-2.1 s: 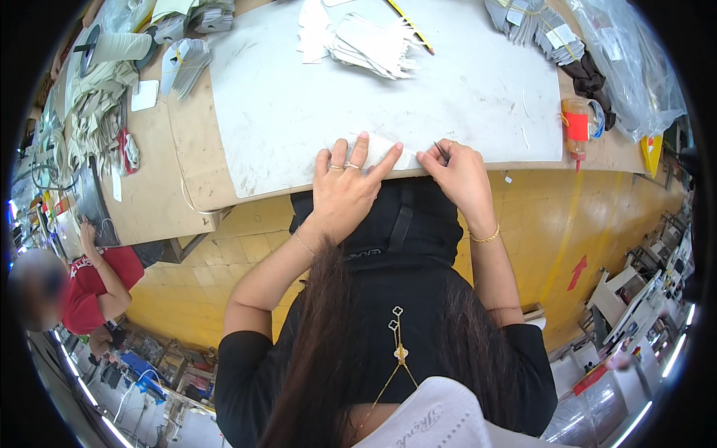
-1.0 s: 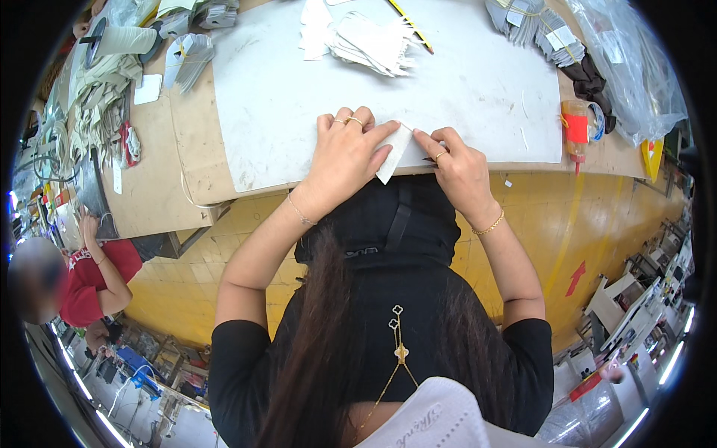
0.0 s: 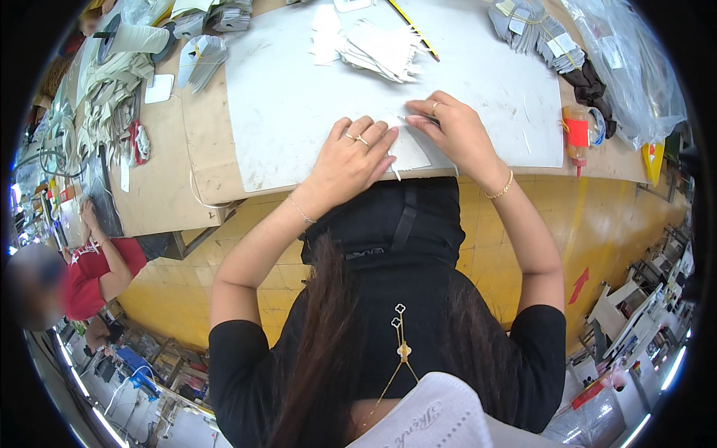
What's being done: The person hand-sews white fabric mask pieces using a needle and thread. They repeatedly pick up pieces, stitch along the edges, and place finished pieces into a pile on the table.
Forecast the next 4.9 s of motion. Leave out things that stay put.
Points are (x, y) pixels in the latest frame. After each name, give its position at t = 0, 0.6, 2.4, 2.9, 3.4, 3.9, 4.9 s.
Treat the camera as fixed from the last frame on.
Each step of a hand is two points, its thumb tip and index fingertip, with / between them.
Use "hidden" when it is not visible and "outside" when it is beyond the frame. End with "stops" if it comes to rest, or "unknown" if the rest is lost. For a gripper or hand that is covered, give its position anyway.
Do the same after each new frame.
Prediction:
white fabric piece: (406, 148) (407, 150) (378, 139) (379, 134) (379, 133) (372, 138) (384, 44)
dark thread snips: (427, 164) (423, 162) (412, 169) (411, 169) (411, 168) (438, 148) (513, 92)
long white tape strip: (456, 171) hidden hidden (396, 132) (401, 136) (407, 140) (473, 149)
left hand: (387, 158)/(393, 132) (391, 159)/(394, 132) (356, 150)/(375, 122) (356, 146)/(379, 118) (360, 147)/(385, 123) (367, 135)/(370, 117) (396, 54)/(386, 31)
right hand: (416, 117)/(409, 105) (426, 150)/(412, 132) (409, 157)/(404, 143) (416, 150)/(406, 133) (419, 159)/(397, 136) (423, 145)/(428, 122) (495, 86)/(498, 63)

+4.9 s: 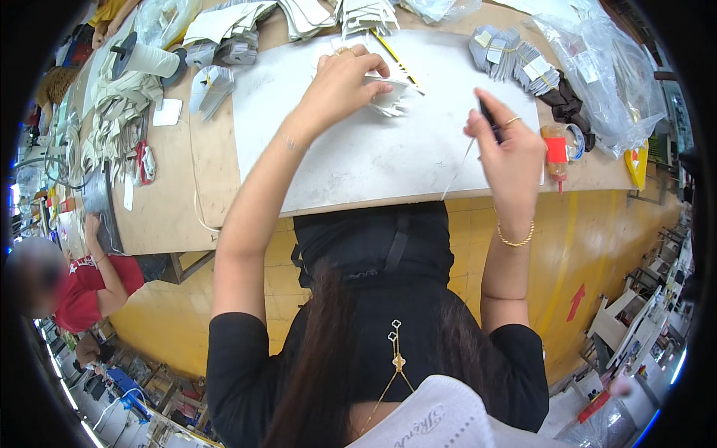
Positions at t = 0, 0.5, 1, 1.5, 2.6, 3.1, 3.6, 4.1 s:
stack of taped white fabric pieces: (387, 95) (389, 100) (337, 138) (274, 179) (282, 164) (278, 186) (218, 167) (147, 213)
dark thread snips: (488, 118) (612, 83) (423, 8) (329, 9) hidden (378, 148) hidden hidden
long white tape strip: (456, 174) (510, 155) hidden (295, 76) stops
left hand: (386, 90)/(377, 68) (379, 114)/(374, 74) (341, 154)/(331, 115) (299, 164)/(290, 157) (288, 161)/(307, 130) (293, 175)/(313, 142) (228, 159)/(241, 144) (154, 213)/(160, 204)
right hand: (473, 114)/(475, 93) (595, 50)/(602, 23) unknown

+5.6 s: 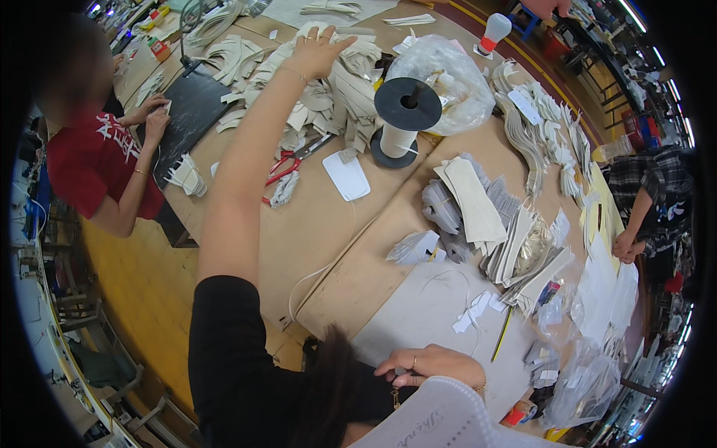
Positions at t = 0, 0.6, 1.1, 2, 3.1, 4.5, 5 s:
dark thread snips: hidden hidden hidden hidden hidden (505, 354) (516, 409)
long white tape strip: (472, 319) (472, 319) (472, 319) (472, 319) (472, 319) (472, 319) (476, 341)
bunch of beige fabric strips: (345, 76) (345, 85) (263, 68) (341, 75) (341, 75) hidden hidden
stack of cream fabric pieces: hidden hidden hidden hidden (309, 41) (384, 270) (373, 278)
left hand: (319, 62)/(347, 43) (304, 77)/(322, 58) (227, 26)/(197, 31) (356, 59)/(335, 56) (320, 28)/(294, 34) (382, 261)/(379, 245) (370, 273)/(356, 246)
right hand: (389, 384)/(375, 371) (393, 349)/(384, 342) (384, 352)/(375, 343) (396, 329)/(389, 324) (389, 309)/(383, 306) (497, 341)/(499, 338) (455, 263)/(449, 249)

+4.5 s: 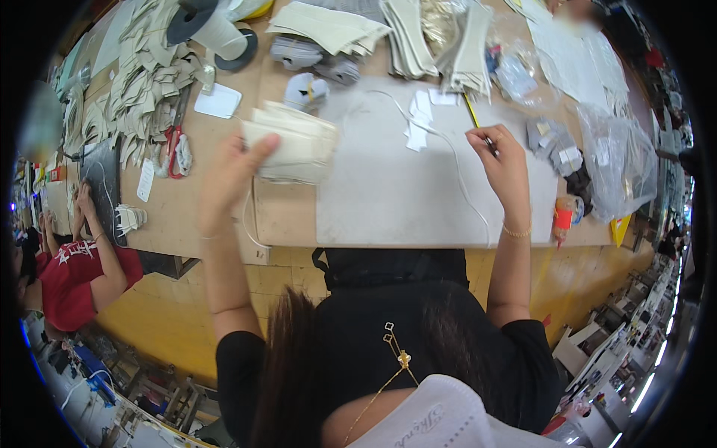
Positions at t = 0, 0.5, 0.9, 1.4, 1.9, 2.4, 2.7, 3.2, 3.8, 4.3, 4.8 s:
dark thread snips: (492, 147) (550, 206) (584, 252) (611, 300) (447, 207) (432, 194) (430, 195) (434, 200) (444, 210) (440, 202) (445, 209)
long white tape strip: (450, 146) (445, 140) (440, 135) (555, 256) (397, 175) (392, 180) (391, 181) (396, 187) (407, 193) (412, 198) (419, 192)
stack of cream fabric pieces: (291, 143) (306, 160) (310, 161) (311, 175) stops
white fabric piece: hidden hidden hidden (395, 194) (407, 202) (405, 205) (406, 206) (409, 209) (411, 207) (423, 222) (423, 222)
left hand: (272, 136)/(272, 127) (295, 157)/(267, 146) (295, 152)/(284, 155) (386, 186)/(375, 187) (395, 217)/(399, 202) (396, 216)/(398, 200) (395, 217)/(398, 200) (394, 217)/(397, 199) (393, 218)/(406, 195) (405, 235)/(411, 218) (410, 227)/(424, 215)
right hand: (471, 136)/(472, 133) (370, 91)/(354, 84) (412, 86)/(406, 80) (633, 331)/(634, 320) (424, 195)/(424, 200) (415, 195)/(417, 205) (416, 196)/(416, 205) (419, 202)/(422, 210) (432, 209)/(439, 219) (433, 205)/(441, 199) (448, 212)/(442, 203)

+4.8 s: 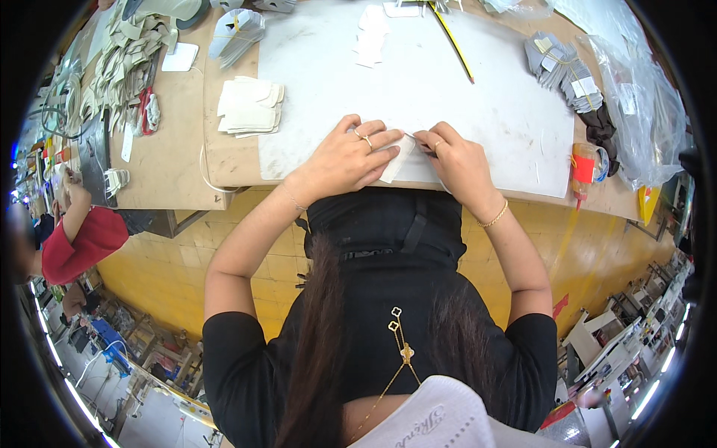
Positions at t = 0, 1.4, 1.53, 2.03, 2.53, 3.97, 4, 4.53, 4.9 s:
dark thread snips: (423, 143) (427, 153) (416, 151) (414, 178) (379, 138) (409, 168) (409, 167) (496, 140) (550, 111)
white fabric piece: (395, 159) (401, 169) (401, 170) (398, 172) (372, 149) (374, 164) (373, 164) (438, 63) (429, 60)
left hand: (380, 165)/(395, 149) (389, 156)/(392, 137) (388, 155)/(390, 136) (388, 154)/(390, 134) (367, 139)/(378, 114) (374, 161)/(366, 144) (374, 162)/(366, 145) (416, 61)/(401, 34) (251, 108)/(226, 101)
right hand: (428, 148)/(419, 135) (414, 152)/(415, 145) (417, 157)/(413, 144) (422, 169)/(408, 149) (389, 134)/(382, 123) (414, 180)/(413, 152) (413, 179)/(412, 152) (480, 140)/(489, 116) (533, 109)/(542, 84)

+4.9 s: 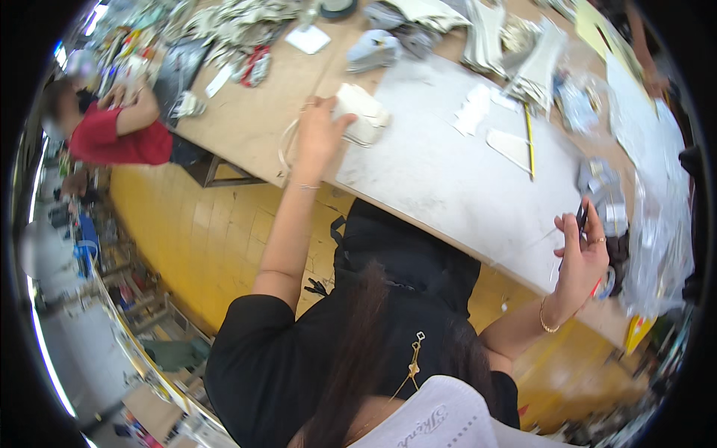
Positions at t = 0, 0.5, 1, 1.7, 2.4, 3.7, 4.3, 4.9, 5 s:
dark thread snips: (581, 222) (573, 212) (568, 217) (528, 175) (550, 230) (440, 190) (458, 223) (477, 215) (478, 215)
long white tape strip: hidden hidden hidden hidden hidden (459, 242) (460, 255) (467, 253) (468, 253)
white fabric piece: hidden hidden (360, 136) (465, 194) (444, 193) (433, 184) (441, 199) stops
left hand: (351, 117)/(332, 99) (359, 115)/(344, 99) (352, 134)/(349, 105) (477, 203)/(473, 199) (431, 217)/(438, 197) (424, 206)/(429, 195) (423, 203)/(430, 187) (427, 204)/(439, 180) (427, 203)/(439, 179)
right hand: (569, 216)/(583, 199) (560, 211)/(573, 193) (554, 213)/(568, 193) (503, 164)/(504, 149) (544, 222)/(538, 219) (449, 193)/(448, 187) (465, 223)/(460, 202) (457, 219)/(459, 214) (455, 215)/(459, 204)

